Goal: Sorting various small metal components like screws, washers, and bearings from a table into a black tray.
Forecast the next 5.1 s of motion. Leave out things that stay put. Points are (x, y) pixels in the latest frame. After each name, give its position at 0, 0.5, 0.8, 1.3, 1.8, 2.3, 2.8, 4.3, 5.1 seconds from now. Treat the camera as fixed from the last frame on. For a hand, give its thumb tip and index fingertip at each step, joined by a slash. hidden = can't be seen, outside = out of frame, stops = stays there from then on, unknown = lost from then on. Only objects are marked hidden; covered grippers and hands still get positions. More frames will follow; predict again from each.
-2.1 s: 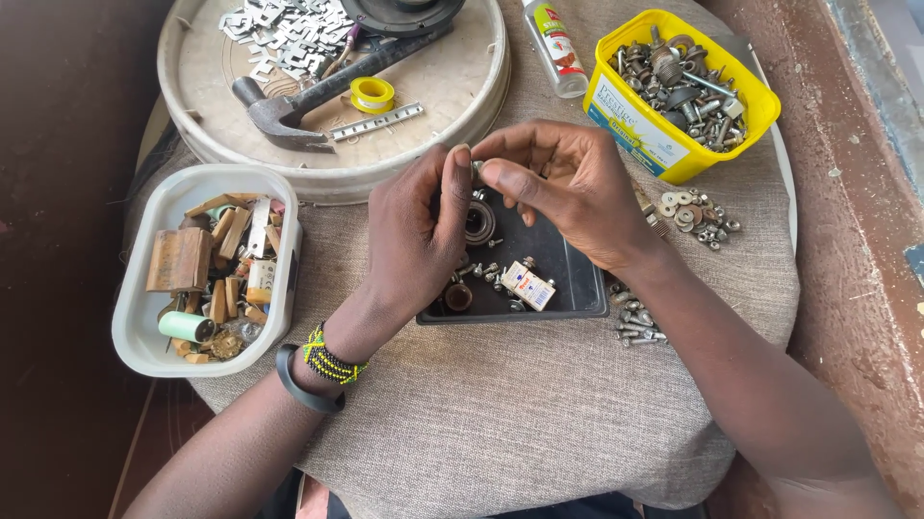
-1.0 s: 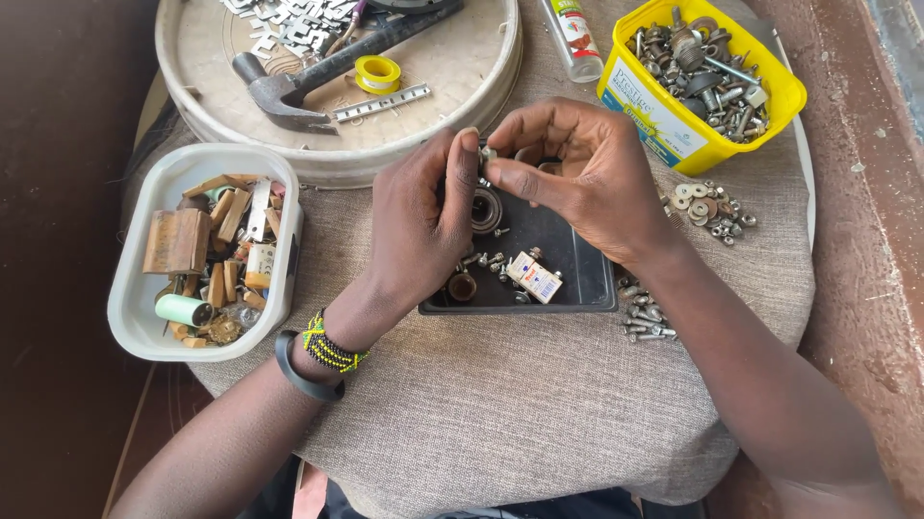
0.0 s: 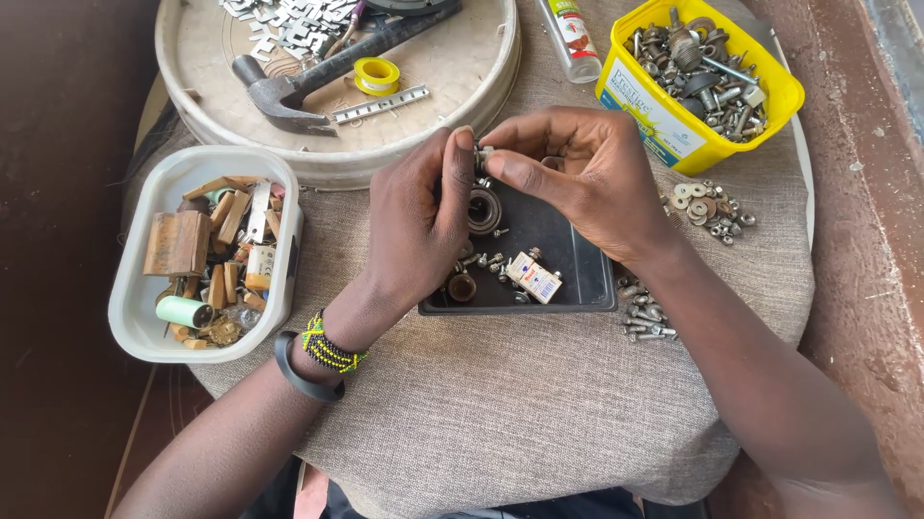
right hand: (491, 164)/(485, 145) (488, 180)/(492, 146) (485, 179)/(495, 147) (488, 172)/(479, 144) (484, 178)/(491, 148) (485, 181)/(486, 138) (487, 177)/(487, 146) (489, 174)/(486, 142) (491, 162)/(472, 138)

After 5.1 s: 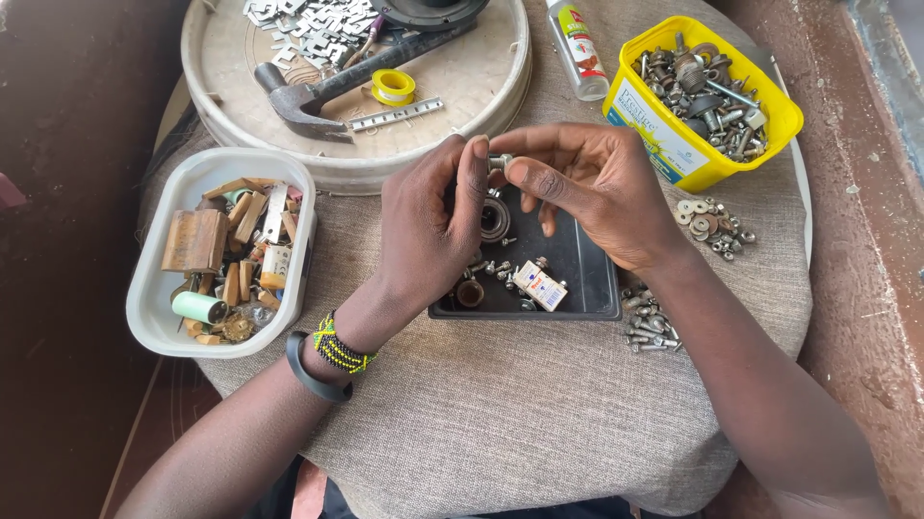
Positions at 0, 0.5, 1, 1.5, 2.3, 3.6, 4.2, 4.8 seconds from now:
thick silver bolt: (494, 161) (496, 164) (495, 163) (498, 164) (510, 175) (520, 184) (525, 175) (638, 291)
silver hex nut: (507, 160) (508, 161) (508, 162) (513, 162) (749, 253) hidden hidden hidden
small metal washer: hidden hidden hidden hidden hidden (534, 186) (717, 206) hidden
left hand: (479, 151)/(472, 197) (481, 149)/(473, 196) (481, 150)/(471, 197) (479, 150)/(466, 197) (487, 162)/(467, 209) (508, 170)/(484, 209) (527, 181)/(504, 197) (602, 314)/(584, 284)
right hand: (508, 172)/(489, 149) (505, 177)/(490, 154) (505, 181)/(490, 152) (503, 186)/(510, 154) (752, 262)/(762, 250) (528, 199)/(533, 171) (733, 206)/(722, 190) (649, 304)/(648, 291)

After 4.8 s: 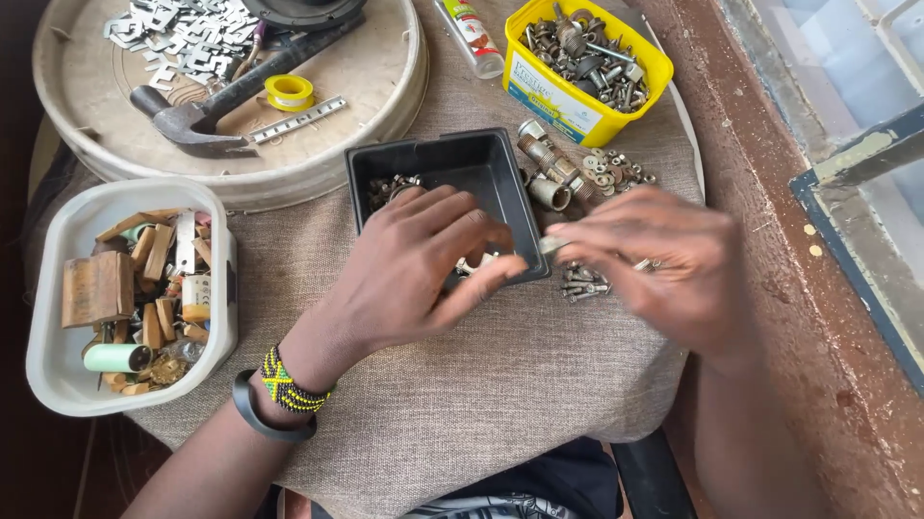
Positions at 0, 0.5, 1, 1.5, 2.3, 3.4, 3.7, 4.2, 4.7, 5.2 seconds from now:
slim bolt with nut: hidden hidden hidden (449, 159) (437, 165) (441, 160) (435, 155) (429, 163) (419, 158) (422, 158)
left hand: (522, 270)/(503, 247) (351, 132)/(393, 196) (329, 127)/(361, 192) (417, 161)/(417, 140) (444, 176)/(418, 166) (416, 162)/(418, 178) (414, 157)/(407, 184) (412, 155)/(417, 167) (407, 149)/(412, 176) (404, 148)/(407, 178)
right hand: (566, 253)/(562, 242) (636, 238)/(638, 215) (484, 244)/(451, 228) (449, 159)/(445, 136) (455, 166)/(433, 151) (439, 172)/(431, 148) (433, 167)/(426, 147) stops

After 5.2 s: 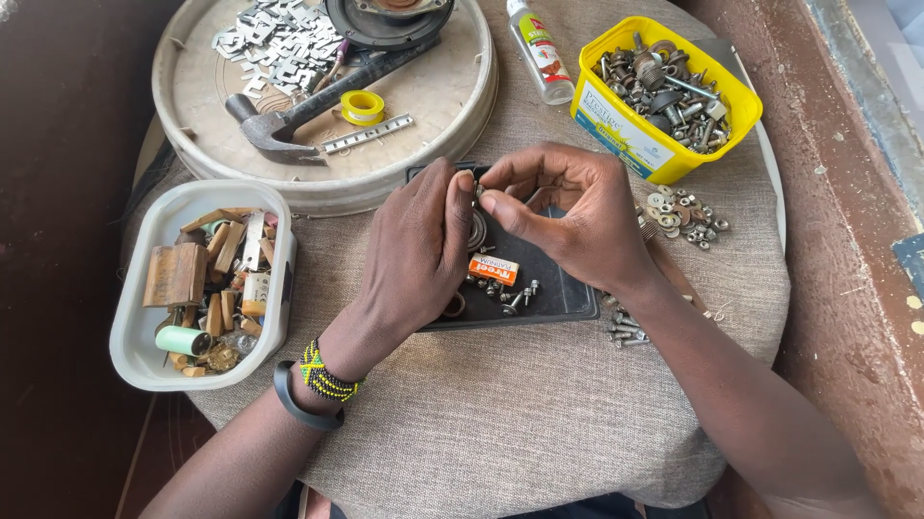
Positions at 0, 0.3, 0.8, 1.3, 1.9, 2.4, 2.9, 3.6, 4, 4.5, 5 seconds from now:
right hand: (484, 198)/(485, 182) (482, 207)/(483, 182) (471, 210)/(472, 179) (476, 201)/(480, 178) (480, 204)/(485, 174) (479, 205)/(482, 181) (477, 194)/(473, 181) (481, 206)/(485, 185) (481, 192)/(476, 186) (477, 207)/(484, 183) (470, 213)/(474, 186)

